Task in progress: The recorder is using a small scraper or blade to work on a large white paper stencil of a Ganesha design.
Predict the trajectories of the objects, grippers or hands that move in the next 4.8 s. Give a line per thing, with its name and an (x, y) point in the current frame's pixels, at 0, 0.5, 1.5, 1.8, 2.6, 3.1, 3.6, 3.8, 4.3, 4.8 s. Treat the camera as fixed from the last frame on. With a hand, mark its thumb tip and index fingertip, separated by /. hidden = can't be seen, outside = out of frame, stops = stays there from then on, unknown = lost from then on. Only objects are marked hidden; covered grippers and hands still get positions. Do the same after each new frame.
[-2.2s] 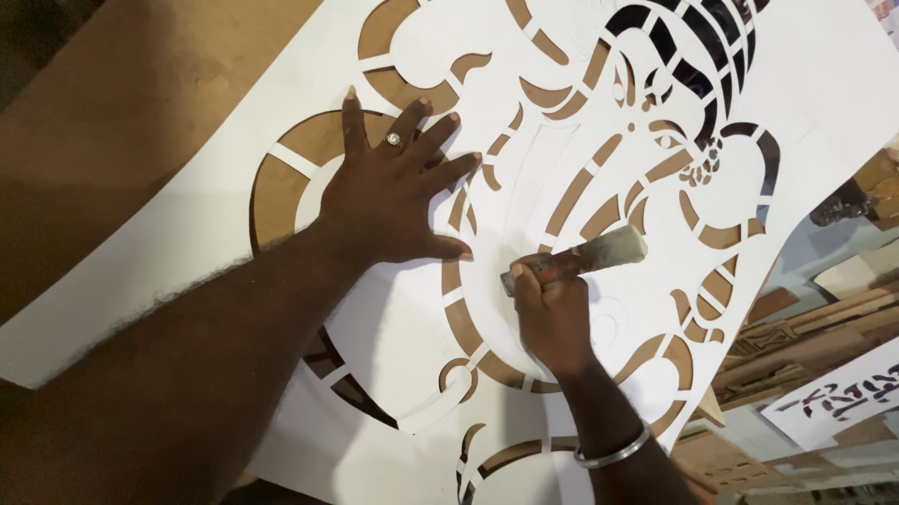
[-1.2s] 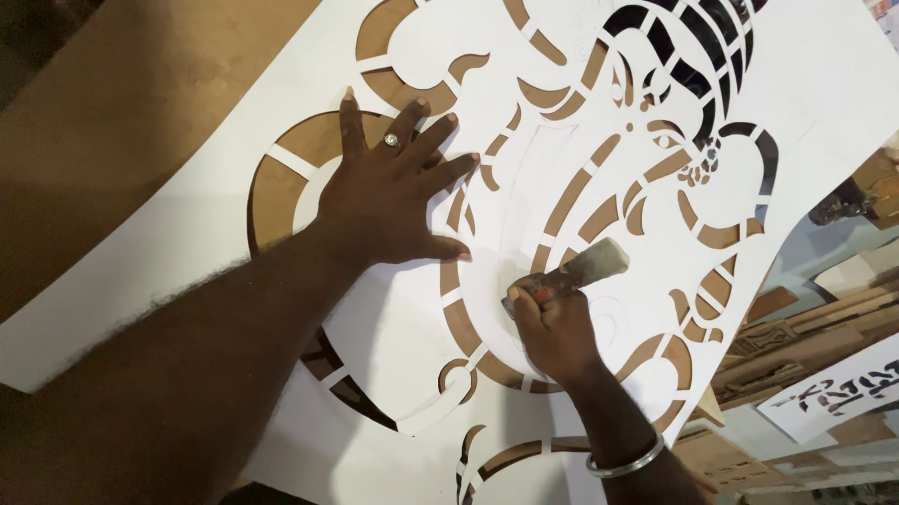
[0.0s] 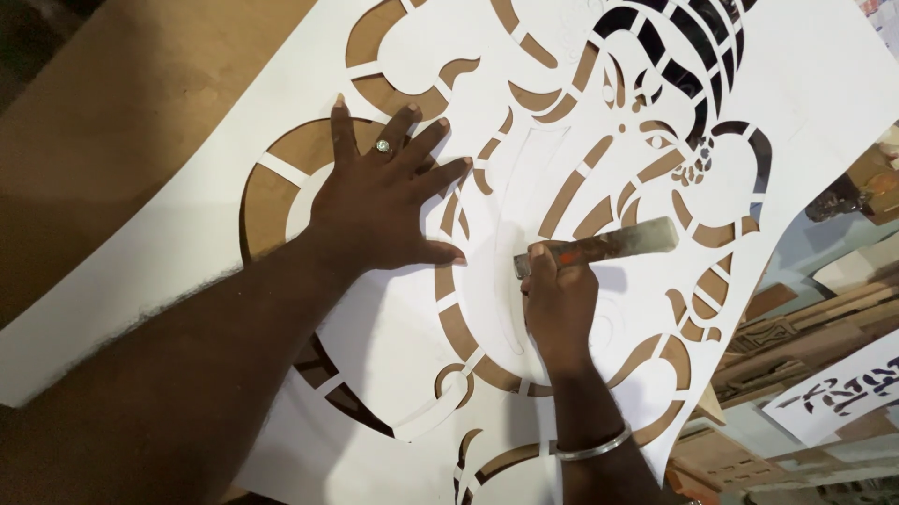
flat metal cutting blade: (596, 248) (595, 252) (582, 259) (579, 267) (591, 283) (584, 316) (606, 317) (605, 314) (633, 211) (613, 204)
small white paper cutout: hidden hidden hidden hidden (504, 283) (491, 291) (488, 250) (478, 289) (449, 406) (449, 406)
left hand: (457, 266)/(461, 160) (458, 265)/(462, 159) (455, 265)/(458, 160) (454, 264)/(458, 158) (457, 267)/(464, 171) (487, 306)/(494, 282) (483, 249)/(477, 241) (480, 348)/(475, 323) (480, 289)/(484, 224) (483, 299)/(488, 221)
right hand: (538, 249)/(524, 273) (537, 249)/(526, 267) (526, 269)/(519, 293) (525, 280)/(519, 300) (532, 295)/(524, 302) (520, 314)/(515, 308) (549, 306)/(539, 298) (550, 303)/(539, 292) (573, 198)/(557, 211) (556, 199)/(547, 209)

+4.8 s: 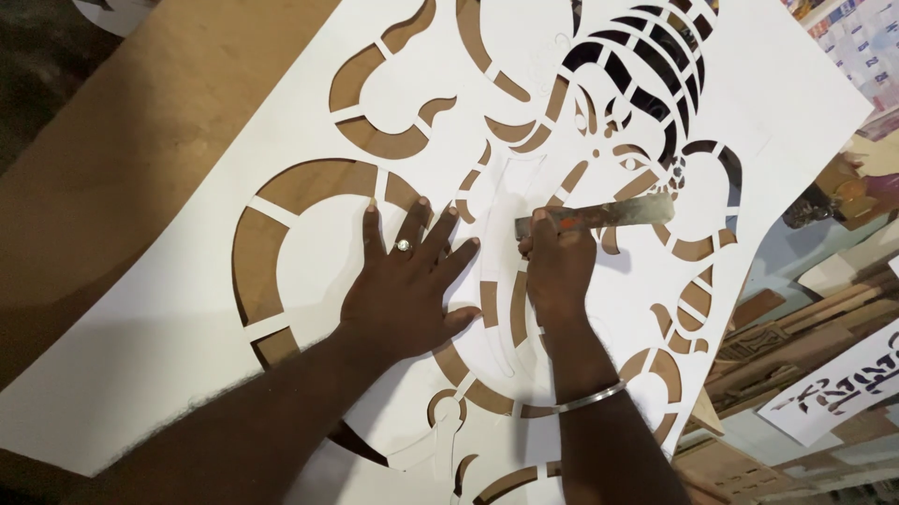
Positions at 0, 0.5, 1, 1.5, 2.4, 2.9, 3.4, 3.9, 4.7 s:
flat metal cutting blade: (594, 217) (591, 205) (588, 210) (581, 221) (574, 241) (567, 246) (584, 226) (574, 203) (562, 199)
right hand: (538, 215)/(530, 225) (536, 210)/(528, 217) (533, 217)/(524, 229) (526, 229)/(516, 247) (519, 251)/(512, 278) (516, 258)/(510, 286) (527, 223)/(518, 231) (514, 203)/(503, 218) (507, 211)/(499, 240)

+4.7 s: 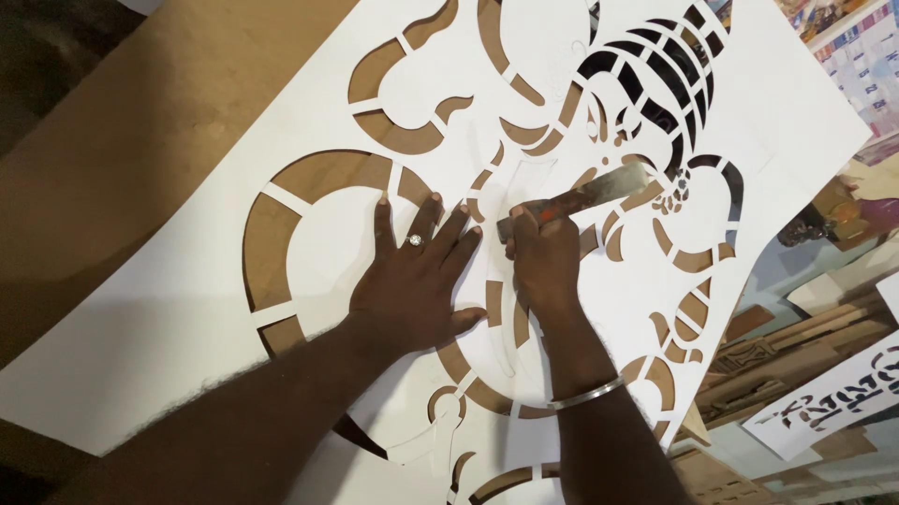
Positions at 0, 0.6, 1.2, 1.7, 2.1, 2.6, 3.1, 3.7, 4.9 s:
flat metal cutting blade: (573, 202) (565, 217) (559, 231) (555, 233) (590, 255) (584, 260) (603, 274) (630, 250) (658, 145)
small white paper cutout: hidden hidden hidden hidden (503, 239) (503, 239) (503, 225) hidden (452, 386)
left hand: (477, 317)/(471, 229) (475, 317)/(471, 228) (475, 314)/(471, 227) (475, 310)/(473, 223) (479, 309)/(473, 223) (498, 278)/(490, 207) (504, 231)/(499, 220) (482, 292)/(489, 244) (488, 300)/(499, 217)
right hand: (519, 211)/(508, 239) (510, 227)/(503, 258) (505, 243)/(497, 262) (502, 247)/(496, 261) (536, 249)/(522, 263) (530, 247)/(518, 246) (549, 251)/(540, 241) (580, 229)/(566, 230) (602, 147)/(594, 152)

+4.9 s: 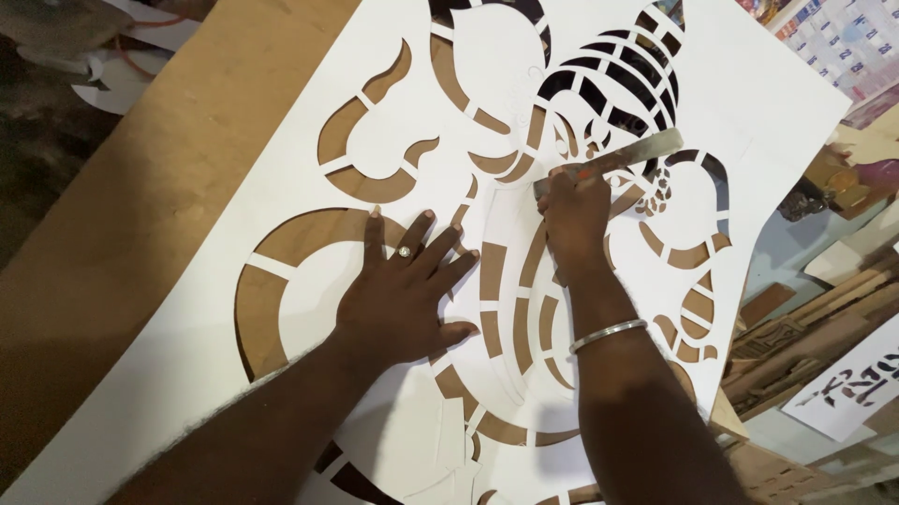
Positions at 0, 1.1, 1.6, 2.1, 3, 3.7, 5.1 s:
flat metal cutting blade: (608, 164) (592, 181) (584, 195) (579, 201) (574, 187) (560, 165) (544, 187)
right hand: (557, 173)/(552, 179) (545, 203)/(533, 221) (539, 215)/(526, 219) (532, 224)/(521, 238) (521, 189)/(517, 196) (512, 176)/(503, 191) (501, 215)/(490, 227)

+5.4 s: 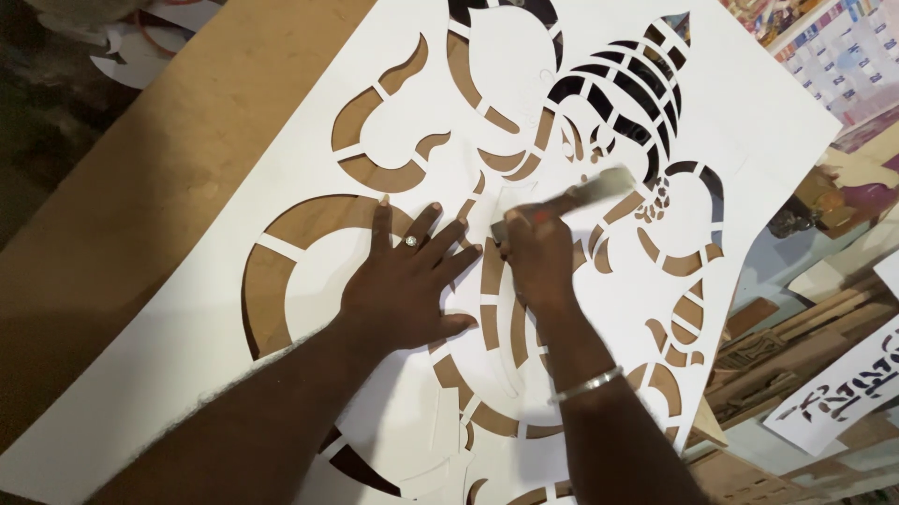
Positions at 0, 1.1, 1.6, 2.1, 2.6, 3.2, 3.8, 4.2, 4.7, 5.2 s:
flat metal cutting blade: (565, 203) (556, 351) (548, 338) (550, 353) (551, 358) (550, 362) (569, 348) (567, 346) (559, 335) (557, 343)
right hand: (512, 215)/(502, 243) (505, 360)/(499, 361) (502, 357)/(500, 366) (505, 374)/(504, 379) (507, 383)/(508, 393) (512, 388)/(512, 397) (516, 356)/(508, 360) (513, 352)/(506, 360) (511, 350)/(504, 357) (510, 362)/(509, 374)

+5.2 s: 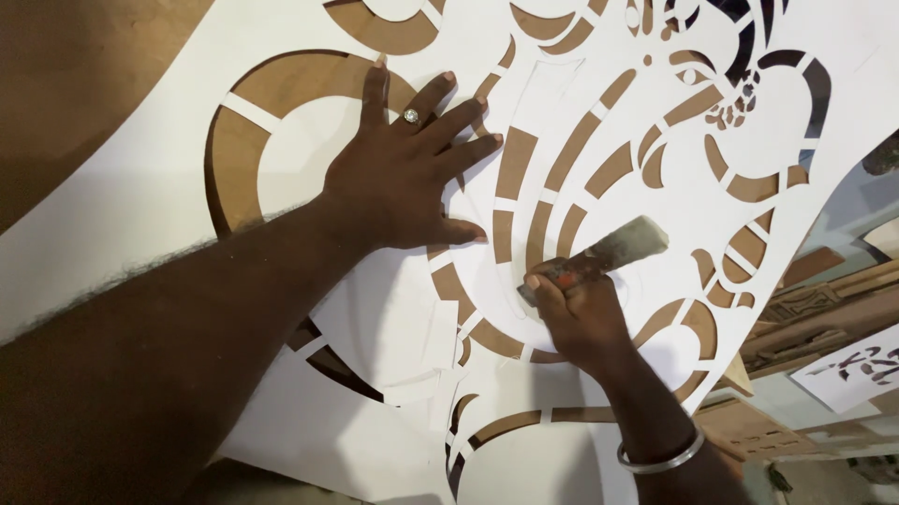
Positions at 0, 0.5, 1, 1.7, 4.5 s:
flat metal cutting blade: (594, 262) (593, 273) (593, 283) (837, 327) hidden
large white Ganesha paper stencil: (485, 191) (485, 191) (485, 191) (485, 191) (731, 77)
left hand: (472, 243)/(489, 138) (472, 242)/(490, 134) (474, 240)/(492, 134) (432, 175)/(449, 100) outside
right hand: (536, 278)/(532, 291) (537, 292)/(534, 302) (541, 303)/(542, 317) (765, 299)/(745, 296) unknown

